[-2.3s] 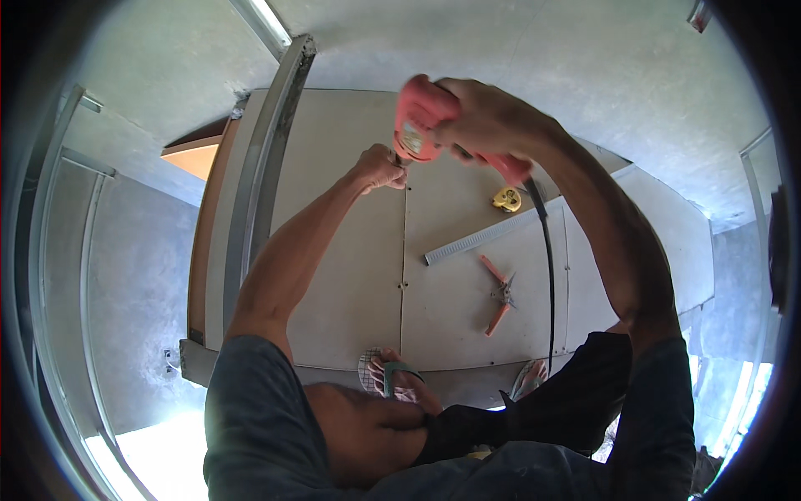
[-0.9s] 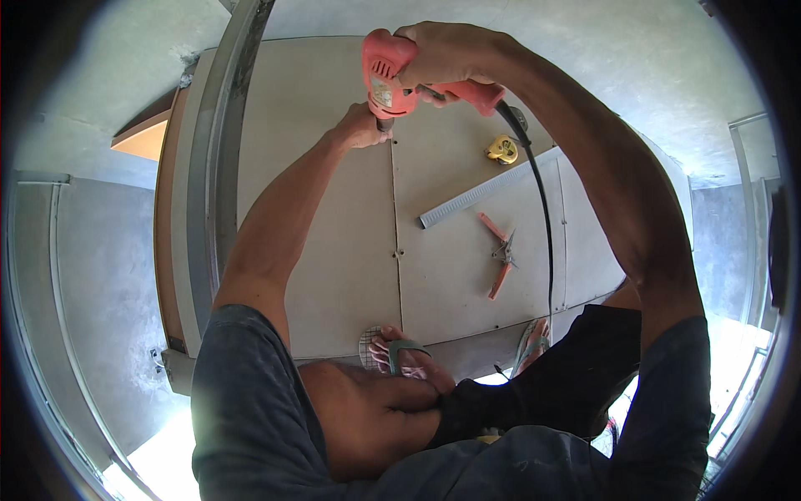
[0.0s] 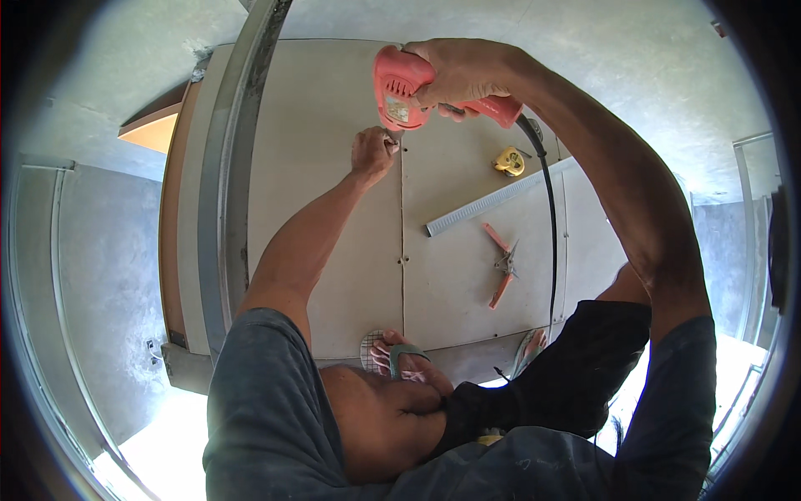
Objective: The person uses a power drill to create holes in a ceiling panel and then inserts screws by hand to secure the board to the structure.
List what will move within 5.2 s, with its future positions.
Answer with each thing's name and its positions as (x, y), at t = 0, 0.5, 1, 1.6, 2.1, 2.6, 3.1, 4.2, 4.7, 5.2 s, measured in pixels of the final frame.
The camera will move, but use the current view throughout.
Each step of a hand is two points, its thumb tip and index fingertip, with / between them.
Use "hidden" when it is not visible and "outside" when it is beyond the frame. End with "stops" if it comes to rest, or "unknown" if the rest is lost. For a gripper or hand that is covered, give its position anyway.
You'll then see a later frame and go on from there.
red corded power drill: (404, 88) (418, 91) (414, 95) (391, 97) (389, 97) (392, 96) (398, 97) (397, 103) (396, 105) (490, 71)
left hand: (396, 145)/(392, 141) (393, 143)/(395, 144) (394, 143)/(397, 141) (402, 179)/(368, 129) (409, 184)/(369, 132) unknown
right hand: (432, 105)/(422, 83) (443, 107)/(431, 88) (436, 110)/(423, 87) (406, 126)/(413, 96) (405, 123)/(407, 93) (421, 109)/(410, 89) (430, 105)/(410, 81) (421, 120)/(403, 85) (429, 119)/(403, 88) (516, 98)/(507, 58)

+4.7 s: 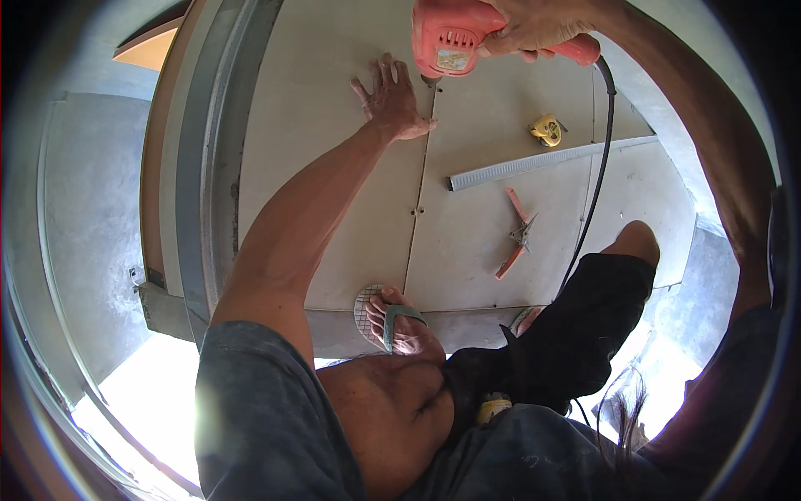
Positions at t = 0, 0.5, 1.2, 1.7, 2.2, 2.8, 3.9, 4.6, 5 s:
red corded power drill: (452, 35) (579, 34) (650, 142) (644, 124) (639, 122) (633, 117) (629, 112) (598, 167) (599, 158)
left hand: (432, 124)/(399, 61) (430, 125)/(413, 62) (492, 333)/(501, 325) (482, 420)/(486, 411) (500, 430)/(499, 421) (489, 427)/(480, 415) (483, 411)/(473, 404) (499, 438)/(510, 424) (496, 426)/(516, 404)
right hand: (493, 61)/(462, 20) (604, 74)/(598, 28) (670, 185)/(664, 163) (649, 158)/(640, 140) (645, 153)/(636, 130) (637, 142)/(627, 125) (632, 138)/(623, 118) (621, 126)/(621, 111) (622, 126)/(619, 111)

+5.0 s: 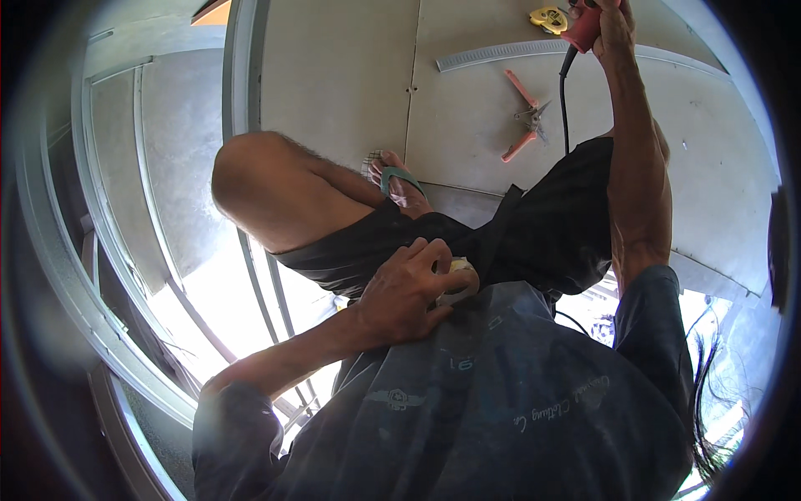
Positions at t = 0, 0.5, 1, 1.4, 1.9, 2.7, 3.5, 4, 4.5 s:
red corded power drill: (583, 23) (587, 23) outside outside outside outside outside hidden hidden
left hand: (450, 303)/(472, 278) (461, 287)/(460, 280) (451, 288)/(449, 278) (445, 309)/(455, 297) (380, 35)/(377, 31) outside outside outside outside

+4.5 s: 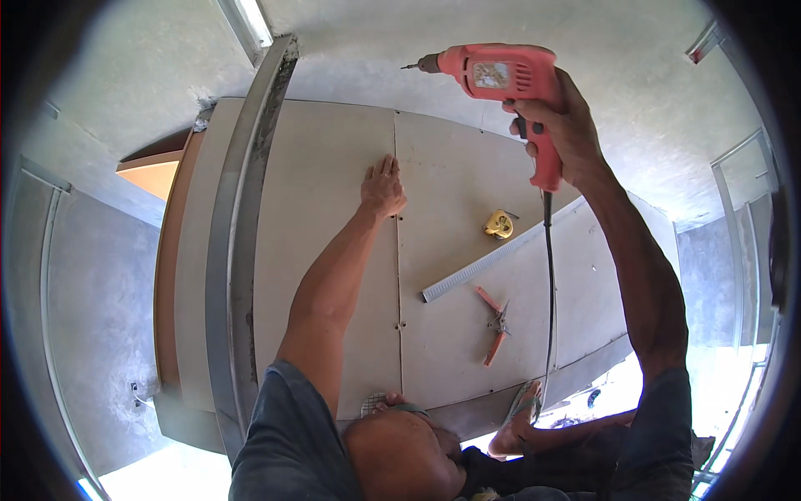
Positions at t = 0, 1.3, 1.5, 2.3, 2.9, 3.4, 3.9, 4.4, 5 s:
red corded power drill: (503, 75) (418, 75) (419, 74) (420, 74) (420, 79) (417, 81) (418, 84) (415, 87) (520, 100)
small dark screw: (405, 68) (393, 113) (395, 112) (395, 112) hidden hidden hidden hidden (394, 113)
right hand: (519, 108)/(529, 75) (427, 86)/(427, 65) (427, 85)/(424, 61) (438, 82)/(425, 62) (440, 88)/(420, 68) (439, 88)/(412, 67) (440, 84)/(417, 69) (437, 89)/(412, 73) (540, 118)/(537, 100)

